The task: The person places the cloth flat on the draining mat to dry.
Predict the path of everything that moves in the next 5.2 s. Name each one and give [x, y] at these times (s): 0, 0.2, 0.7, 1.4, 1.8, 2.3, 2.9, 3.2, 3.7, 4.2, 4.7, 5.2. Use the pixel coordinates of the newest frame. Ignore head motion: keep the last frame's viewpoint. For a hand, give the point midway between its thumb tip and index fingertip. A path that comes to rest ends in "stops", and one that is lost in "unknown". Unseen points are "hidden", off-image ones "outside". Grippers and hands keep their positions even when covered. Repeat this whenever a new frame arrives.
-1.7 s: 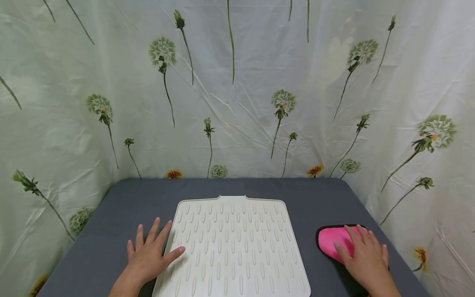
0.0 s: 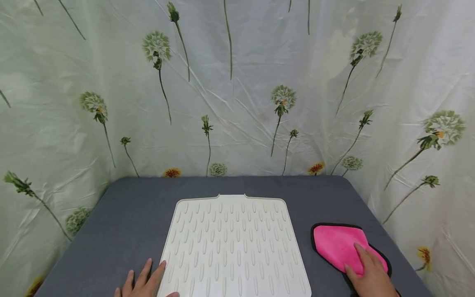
pink cloth with black trim: [352, 256] [350, 256] [351, 255] [351, 252] [352, 251] [348, 245] [348, 242] [345, 241] [333, 236] [320, 231] [306, 229] [289, 227]
right hand: [352, 258] [352, 258] [357, 257] [361, 252] [363, 252] [360, 248] [361, 243] [359, 243] [343, 236] [329, 231] [314, 228] [297, 226]

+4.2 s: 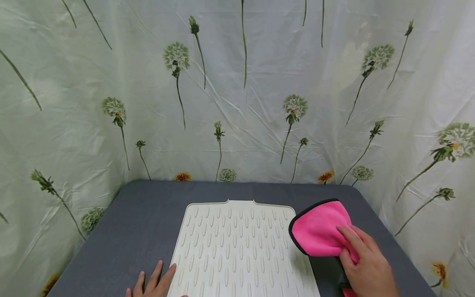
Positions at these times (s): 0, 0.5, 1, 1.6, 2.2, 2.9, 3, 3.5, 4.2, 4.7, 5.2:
pink cloth with black trim: [332, 238] [319, 235] [302, 233] [277, 234] [259, 236] [244, 247] [243, 248] [240, 251] [252, 253] stops
left hand: [179, 282] [179, 283] [179, 282] [178, 281] [178, 280] [178, 281] [178, 281] [178, 281] [184, 272] [216, 243] [219, 237]
right hand: [341, 239] [326, 235] [309, 232] [282, 232] [263, 232] [248, 241] [247, 241] [241, 247] [268, 240] [286, 249] [284, 256]

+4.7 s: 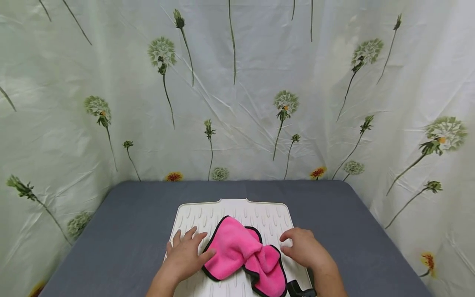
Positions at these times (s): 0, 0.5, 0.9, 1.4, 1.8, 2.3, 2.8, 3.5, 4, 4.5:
left hand: [207, 245] [211, 238] [211, 242] [201, 245] [197, 246] [190, 249] [184, 249] [191, 259] [194, 273] [194, 286]
right hand: [279, 248] [276, 255] [275, 253] [280, 246] [285, 244] [287, 243] [286, 238] [290, 250] [287, 258] [286, 266]

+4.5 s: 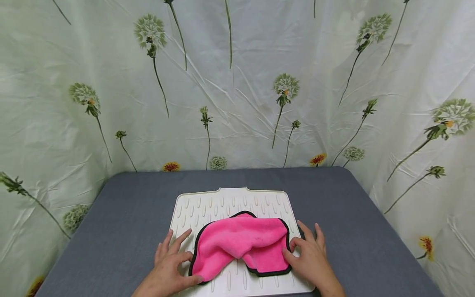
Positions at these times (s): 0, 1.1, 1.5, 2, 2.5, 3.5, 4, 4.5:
left hand: [194, 278] [171, 269] [163, 263] [160, 257] [169, 257] [177, 270] [171, 266] [163, 250]
right hand: [287, 255] [304, 257] [308, 260] [306, 263] [285, 229] [252, 223] [257, 213] [262, 206]

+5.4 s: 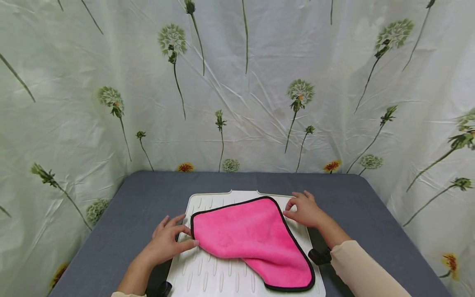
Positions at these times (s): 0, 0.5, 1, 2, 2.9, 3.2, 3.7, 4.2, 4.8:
left hand: [192, 244] [198, 254] [203, 250] [197, 242] [191, 243] [191, 233] [190, 230] [188, 225] [191, 215]
right hand: [285, 216] [296, 254] [306, 272] [310, 270] [310, 268] [301, 240] [281, 214] [281, 214] [286, 212]

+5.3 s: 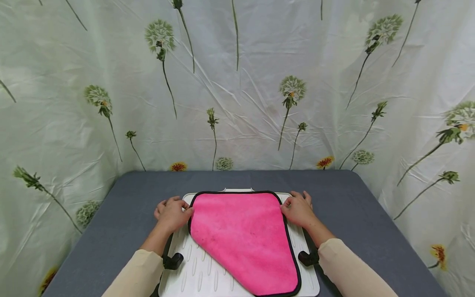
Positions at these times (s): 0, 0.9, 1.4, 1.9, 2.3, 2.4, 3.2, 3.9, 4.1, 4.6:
left hand: [187, 214] [190, 222] [193, 239] [197, 247] [202, 242] [202, 242] [196, 242] [190, 239] [190, 239] [196, 252]
right hand: [283, 211] [285, 225] [292, 257] [293, 269] [292, 271] [292, 271] [298, 272] [300, 271] [300, 271] [298, 275]

